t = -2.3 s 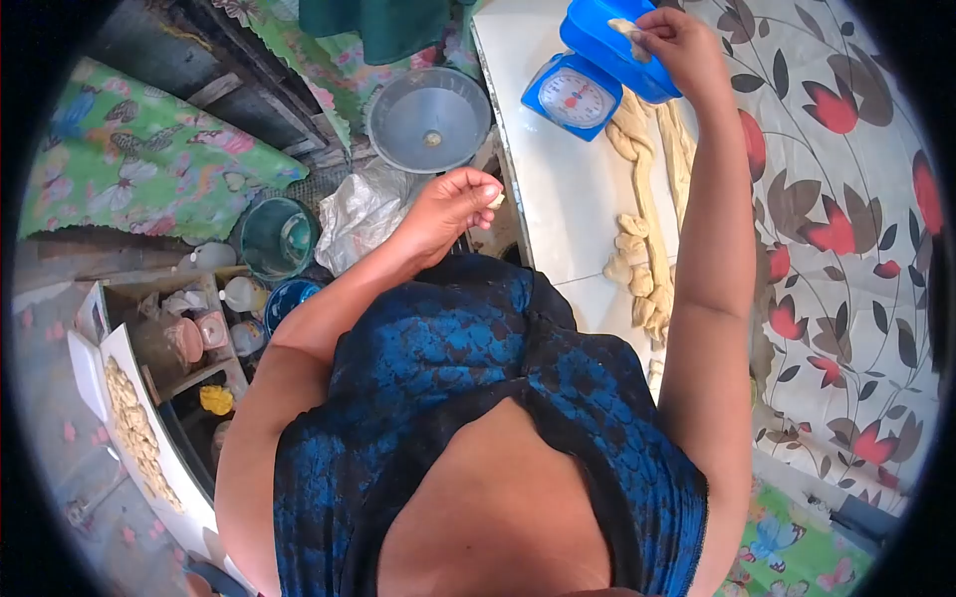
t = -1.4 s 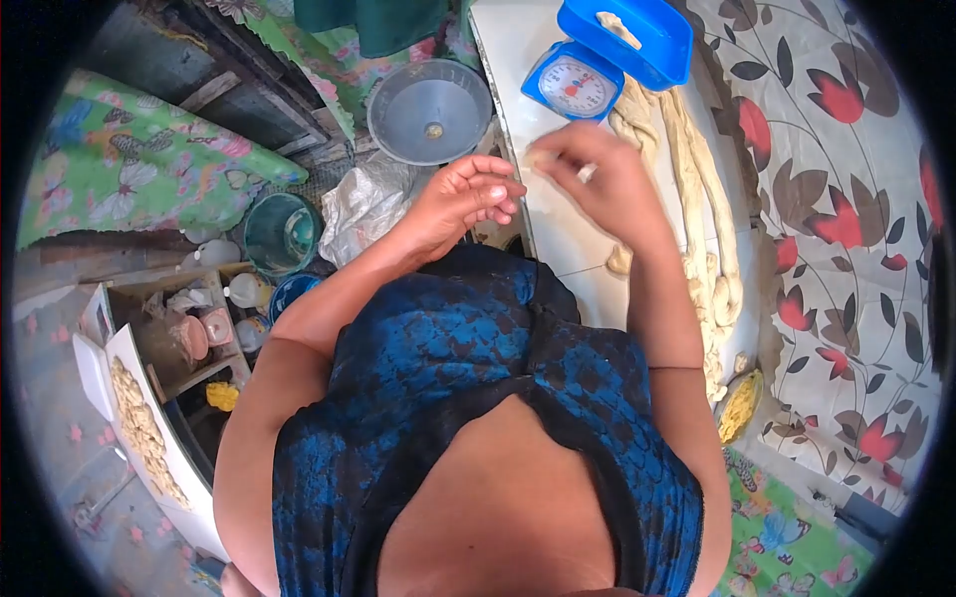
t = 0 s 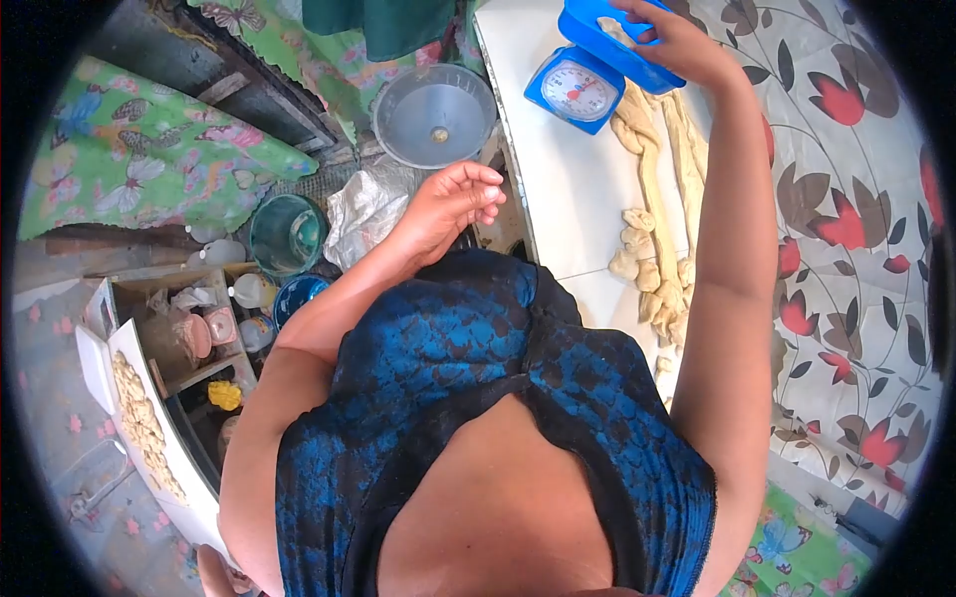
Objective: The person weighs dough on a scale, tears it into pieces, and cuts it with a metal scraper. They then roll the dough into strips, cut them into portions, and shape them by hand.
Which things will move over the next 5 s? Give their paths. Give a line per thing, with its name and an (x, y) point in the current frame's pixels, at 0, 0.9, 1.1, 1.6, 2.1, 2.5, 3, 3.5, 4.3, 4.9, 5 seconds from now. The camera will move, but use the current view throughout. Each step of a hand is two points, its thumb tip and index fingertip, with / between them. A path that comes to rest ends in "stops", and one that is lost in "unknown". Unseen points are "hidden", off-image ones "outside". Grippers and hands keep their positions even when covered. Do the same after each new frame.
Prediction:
small dough lump: (614, 30) (625, 30) (619, 101) (581, 302) (569, 304) (574, 316) (535, 292) (551, 280) (579, 259) (549, 271) (545, 263)
left hand: (490, 189)/(498, 181) (490, 195)/(498, 187) (489, 205)/(496, 198) (577, 310)/(590, 275) (571, 308)/(557, 311) (577, 311)/(580, 310) (544, 292)/(547, 286) (543, 269)/(542, 273) (566, 260)/(586, 245) (539, 270)/(556, 255) (529, 263)/(552, 241)
right hand: (640, 47)/(626, 6) (618, 51)/(602, 24) (656, 25)/outside (569, 305)/(566, 275) (714, 286)/(721, 271) (707, 200)/(709, 187) (646, 102)/(657, 106) (664, 139)/(663, 137) (675, 159)/(685, 159) (664, 183)/(667, 180) (666, 200)/(669, 197)

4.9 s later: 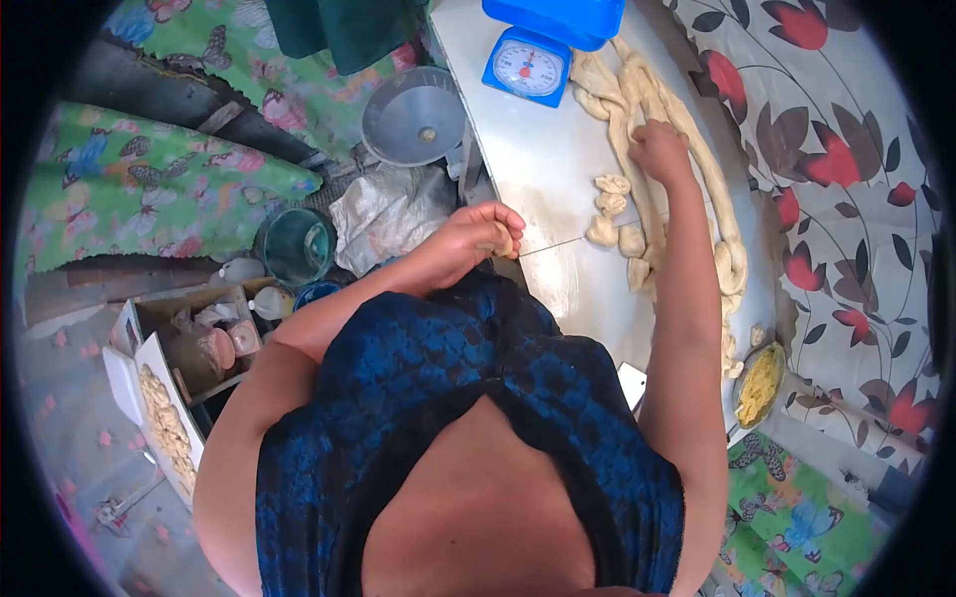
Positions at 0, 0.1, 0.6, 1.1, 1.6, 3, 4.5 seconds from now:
small dough lump: (502, 239) (496, 230) (528, 216) (528, 220) (508, 216) outside outside
left hand: (503, 242)/(520, 227) (492, 236)/(512, 213) (520, 208)/(543, 197) (522, 207)/(543, 196) (526, 221)/(532, 178) (415, 195)/(451, 193) (409, 201)/(440, 201)
right hand: (638, 147)/(642, 144) (641, 164)/(646, 160) (566, 220)/(555, 214) (532, 226)/(536, 217) (502, 241)/(510, 185) outside outside

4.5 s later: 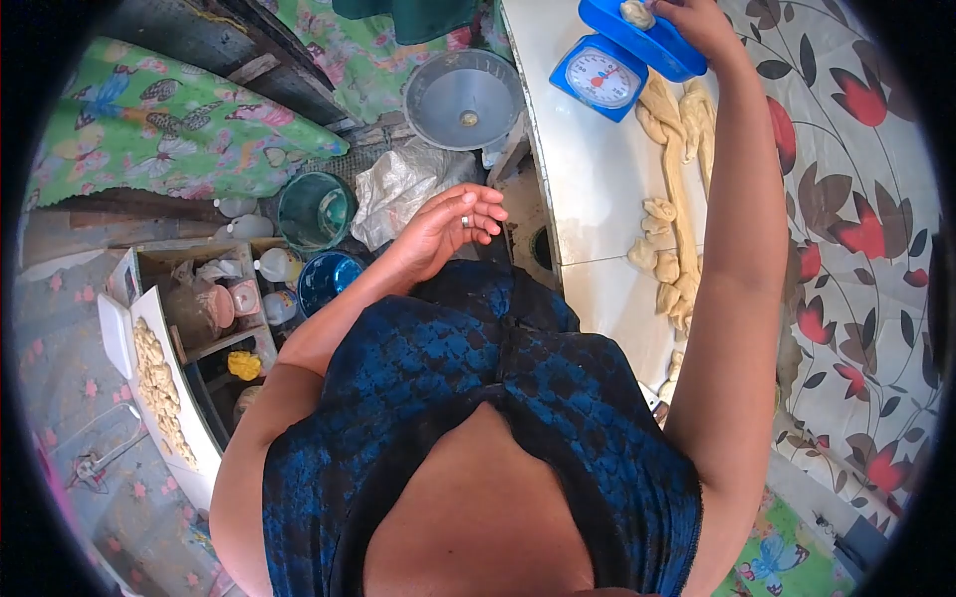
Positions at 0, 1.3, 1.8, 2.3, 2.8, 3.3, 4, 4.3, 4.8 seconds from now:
right hand: (658, 9)/outside (647, 4)/outside outside (645, 14)/outside (738, 45)/(741, 29) (666, 340)/(669, 331) (585, 321)/(603, 303) (659, 345)/(675, 341) (676, 375)/(687, 368)

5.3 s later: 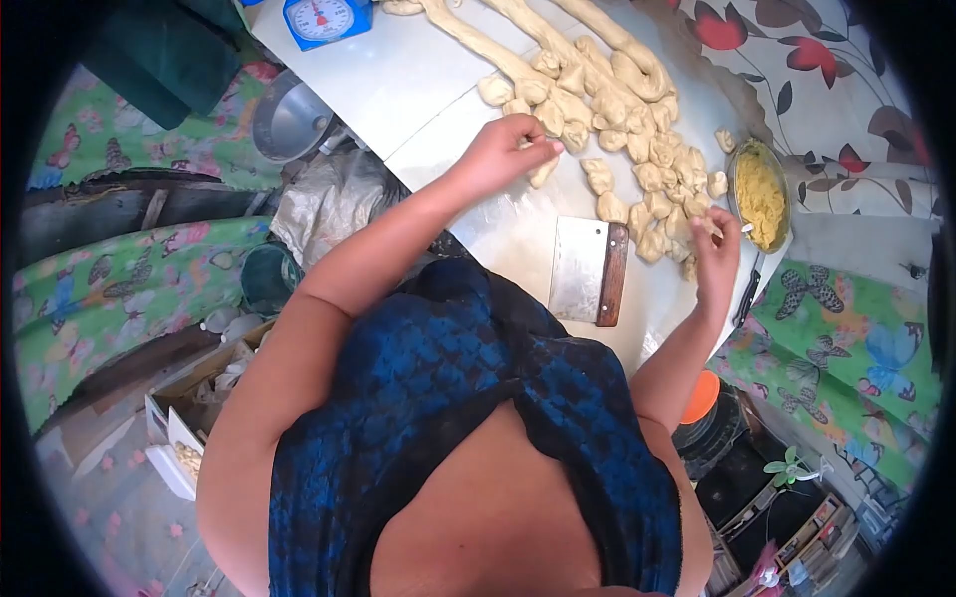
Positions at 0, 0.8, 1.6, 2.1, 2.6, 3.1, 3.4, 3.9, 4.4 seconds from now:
bunch of cut dough pieces: hidden hidden hidden hidden (534, 166) (533, 169) (585, 195) (580, 189) (580, 189)
left hand: (560, 156)/(535, 156) (546, 121)/(526, 85) (535, 89)/(518, 63) (529, 83)/(516, 57) (515, 194)/(530, 145) (536, 188)/(530, 158) (567, 181)/(560, 155) (591, 138)/(571, 131) (572, 98)/(558, 97)
right hand: (692, 220)/(707, 213) (555, 125)/(558, 81) (566, 142)/(569, 120) (639, 155)/(651, 136) (619, 185)/(643, 162) (589, 210)/(598, 185) (626, 135)/(648, 105) (617, 156)/(623, 132) (597, 145)/(599, 111)

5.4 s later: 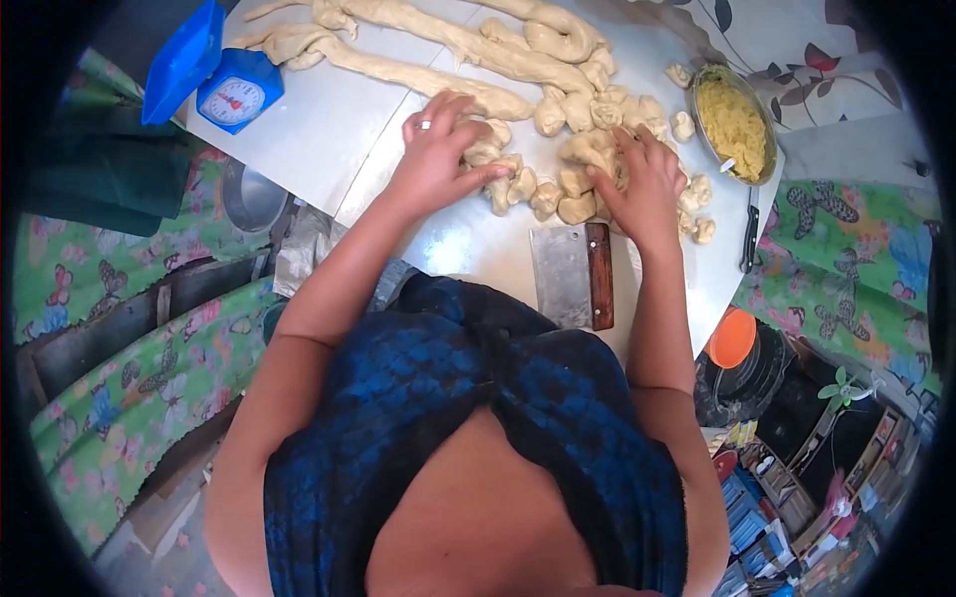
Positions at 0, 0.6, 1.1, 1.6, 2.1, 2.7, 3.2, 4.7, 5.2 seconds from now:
bunch of cut dough pieces: (538, 179) (528, 187) (533, 206) (527, 189) (538, 185) (529, 206) (534, 210) (450, 181) (253, 454)
left hand: (503, 178)/(489, 137) (488, 157)/(461, 113) (497, 257)/(505, 181) (512, 204)/(496, 178) (518, 258)/(537, 184) (498, 253)/(508, 198) (503, 239)/(519, 176) (429, 200)/(423, 153) (243, 471)/(235, 458)
right hand: (593, 172)/(617, 129) (569, 154)/(594, 120) (566, 205)/(589, 156) (567, 195)/(570, 161) (572, 228)/(587, 153) (562, 243)/(539, 183) (567, 237)/(557, 171) (474, 200)/(487, 138) (274, 457)/(245, 427)

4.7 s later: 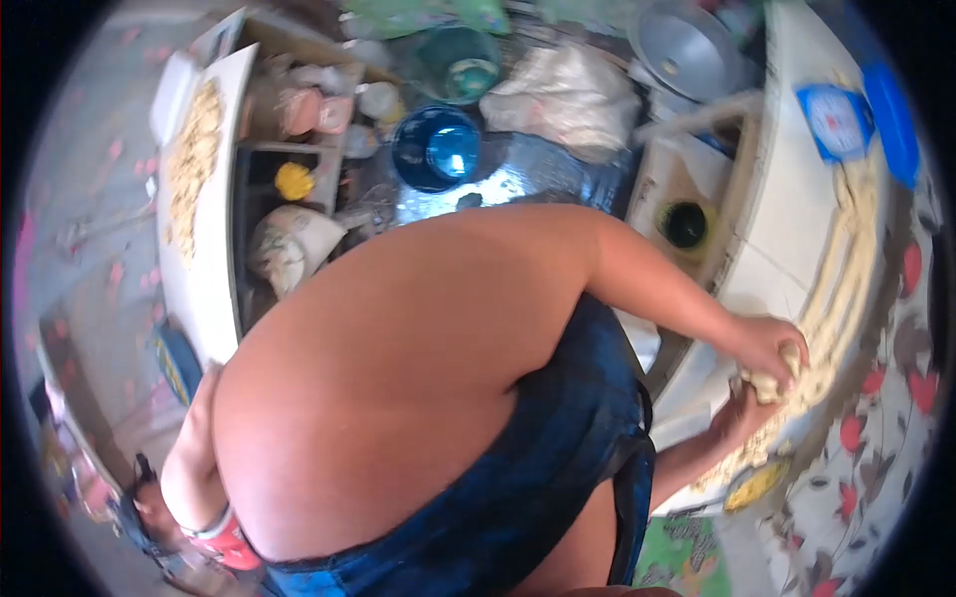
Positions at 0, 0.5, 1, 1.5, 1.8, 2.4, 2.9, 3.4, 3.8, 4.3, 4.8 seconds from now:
bunch of cut dough pieces: (774, 373) (361, 94) (169, 240) (188, 226) (188, 226) hidden hidden hidden hidden hidden hidden
long dough strip: (834, 261) (834, 261) (834, 261) (834, 261) (834, 261) (834, 261) (834, 261) (834, 261) (840, 197) (921, 316) (823, 310)
left hand: (783, 392)/(799, 366) (322, 86)/(336, 63) (152, 266)/(148, 262) (151, 208)/(149, 210) (217, 71)/(212, 57) (641, 296)/(666, 287) (719, 324)/(738, 315) (773, 257)/(780, 252) (779, 243)/(786, 243) (808, 245)/(835, 227) (816, 284)/(821, 288)
right hand: (750, 374)/(780, 371) (364, 130)/(398, 67) (199, 215)/(177, 214) (311, 134)/(305, 119) (429, 146)/(439, 120) (691, 400)/(712, 393) (717, 433)/(730, 430) (830, 252)/(845, 250) (840, 192)/(853, 202) (928, 328)/(926, 308) (794, 429)/(797, 435)

